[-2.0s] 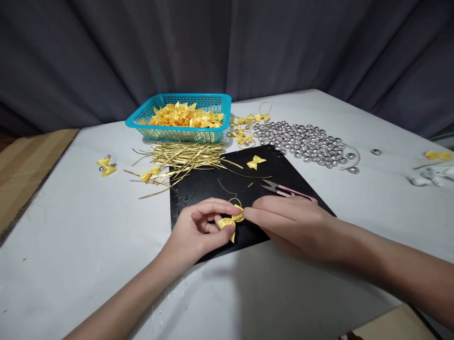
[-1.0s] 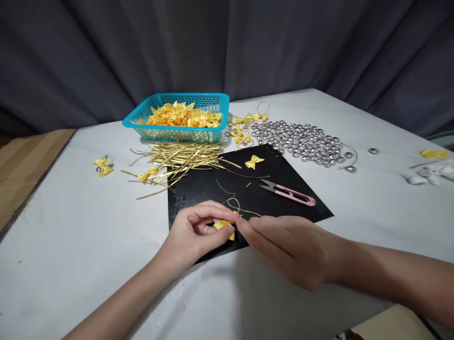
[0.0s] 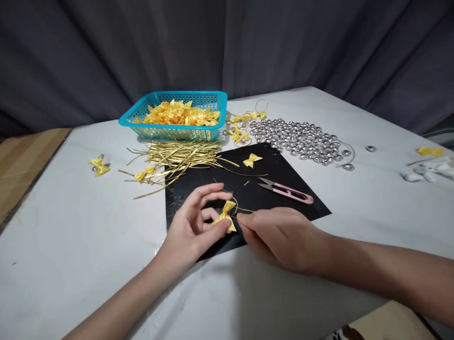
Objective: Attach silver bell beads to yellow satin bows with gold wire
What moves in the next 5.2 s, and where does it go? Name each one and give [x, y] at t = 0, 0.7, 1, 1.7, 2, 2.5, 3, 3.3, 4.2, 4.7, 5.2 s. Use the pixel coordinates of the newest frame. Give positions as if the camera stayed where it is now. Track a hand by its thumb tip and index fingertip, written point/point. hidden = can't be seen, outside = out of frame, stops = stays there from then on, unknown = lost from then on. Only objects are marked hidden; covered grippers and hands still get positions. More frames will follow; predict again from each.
yellow satin bow: [226, 215] [230, 211] [239, 223] [245, 218] [232, 210] [231, 210] [230, 209] [230, 209] [228, 203] stops
thin gold wire thread: [239, 209] [235, 201] [235, 199] [233, 202] [246, 210] [230, 200] [229, 200] [229, 199] [235, 210] stops
left hand: [232, 217]/[223, 188] [233, 207]/[229, 210] [248, 221]/[235, 218] [248, 225]/[241, 222] [234, 216]/[228, 212] [233, 217]/[227, 212] [231, 215]/[227, 213] [232, 213]/[227, 212] [228, 209]/[223, 209] stops
right hand: [248, 225]/[247, 234] [252, 208]/[248, 216] [251, 196]/[249, 204] [246, 188]/[246, 193] [252, 198]/[242, 202] [259, 206]/[246, 216] [256, 208]/[246, 218] [256, 207]/[245, 217] [252, 220]/[239, 221] [249, 218]/[239, 223] [249, 215]/[240, 220]

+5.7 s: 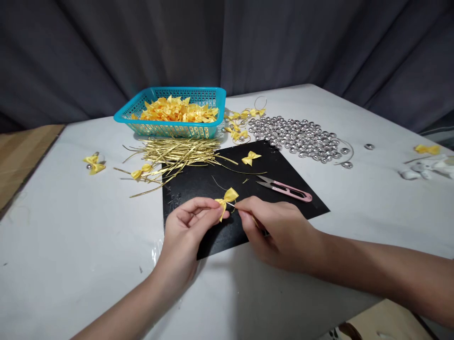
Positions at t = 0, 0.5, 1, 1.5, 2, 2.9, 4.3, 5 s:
yellow satin bow: [226, 201] [227, 201] [225, 203] [226, 205] [225, 208] [220, 202] [228, 210] [237, 214]
thin gold wire thread: [233, 207] [233, 207] [233, 207] [234, 206] [234, 204] [235, 204] [237, 224] [246, 227]
left hand: [226, 206]/[220, 206] [227, 207]/[222, 206] [226, 209]/[205, 221] [228, 212]/[208, 231] [224, 215]/[205, 238] [222, 207]/[199, 223] [227, 215]/[208, 227] [232, 218]/[211, 232]
right hand: [247, 213]/[238, 218] [248, 215]/[236, 220] [246, 217]/[235, 223] [245, 220]/[235, 226] [238, 215]/[232, 221] [242, 219]/[244, 233] [235, 202]/[237, 209] [233, 194]/[236, 209]

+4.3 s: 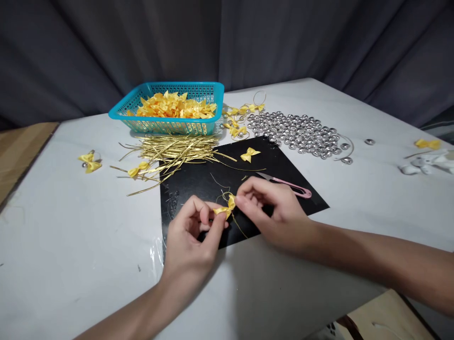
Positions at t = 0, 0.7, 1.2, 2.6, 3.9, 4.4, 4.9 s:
yellow satin bow: [227, 208] [236, 212] [242, 217] [232, 210] [227, 207] stops
thin gold wire thread: [236, 222] [245, 225] [229, 203] [264, 176] [288, 159] [289, 160] [292, 164]
left hand: [225, 213]/[207, 225] [231, 216]/[210, 230] [223, 236]/[229, 257] [222, 215]/[206, 228] [223, 210]/[209, 212] [219, 214]/[216, 216] [221, 212]/[224, 211]
right hand: [234, 199]/[236, 207] [232, 192]/[234, 207] [238, 193]/[243, 208] [296, 121]/[301, 134] [360, 72]/[381, 76] [395, 46]/[408, 69] unknown

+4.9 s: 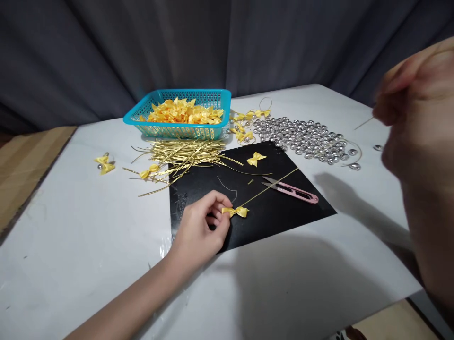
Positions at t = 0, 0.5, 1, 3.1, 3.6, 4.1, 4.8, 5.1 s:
yellow satin bow: [235, 212] [241, 212] [237, 209] [244, 215] [234, 205] [227, 213] [230, 205] [224, 203]
thin gold wire thread: [299, 169] [301, 172] [268, 198] hidden hidden [301, 217] [267, 234] [256, 229]
left hand: [228, 214]/[231, 213] [234, 216]/[234, 210] [235, 213]/[234, 210] [230, 220]/[240, 222] [232, 208]/[231, 207] [218, 210]/[225, 208] [253, 217]/[252, 239] [234, 207]/[245, 225]

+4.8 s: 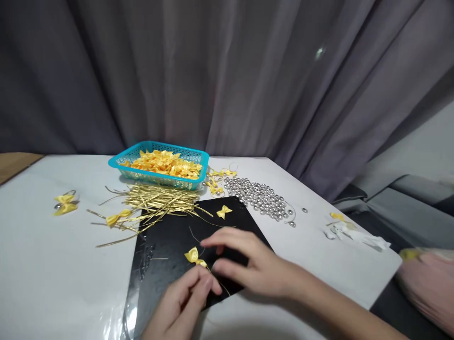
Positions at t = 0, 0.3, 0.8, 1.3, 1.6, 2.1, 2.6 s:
yellow satin bow: [196, 259] [191, 256] [188, 255] stops
thin gold wire thread: [223, 288] [216, 284] [215, 285] [210, 280] [211, 281] stops
silver bell bead: hidden hidden [241, 199] [203, 234] [198, 247] [196, 253] [199, 248]
left hand: [213, 271]/[212, 296] [200, 260]/[207, 281] [200, 261]/[206, 282] [195, 256]/[197, 284] [195, 255]/[200, 282] stops
right hand: [216, 249]/[206, 241] [247, 202]/[245, 201] [244, 203]/[245, 203] [203, 233]/[205, 231] [199, 247]/[200, 243] [197, 255]/[194, 250] [201, 245]/[199, 243]

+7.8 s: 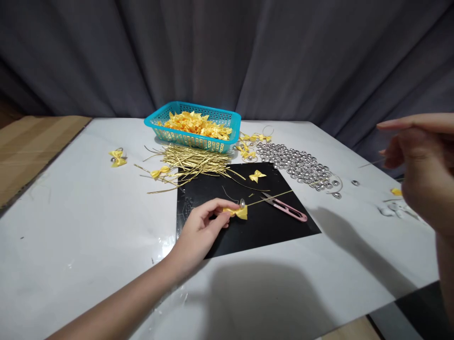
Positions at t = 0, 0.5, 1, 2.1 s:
left hand: [233, 211]/[241, 211] [234, 211]/[239, 211] [237, 211]/[236, 215] [230, 203]/[232, 205]

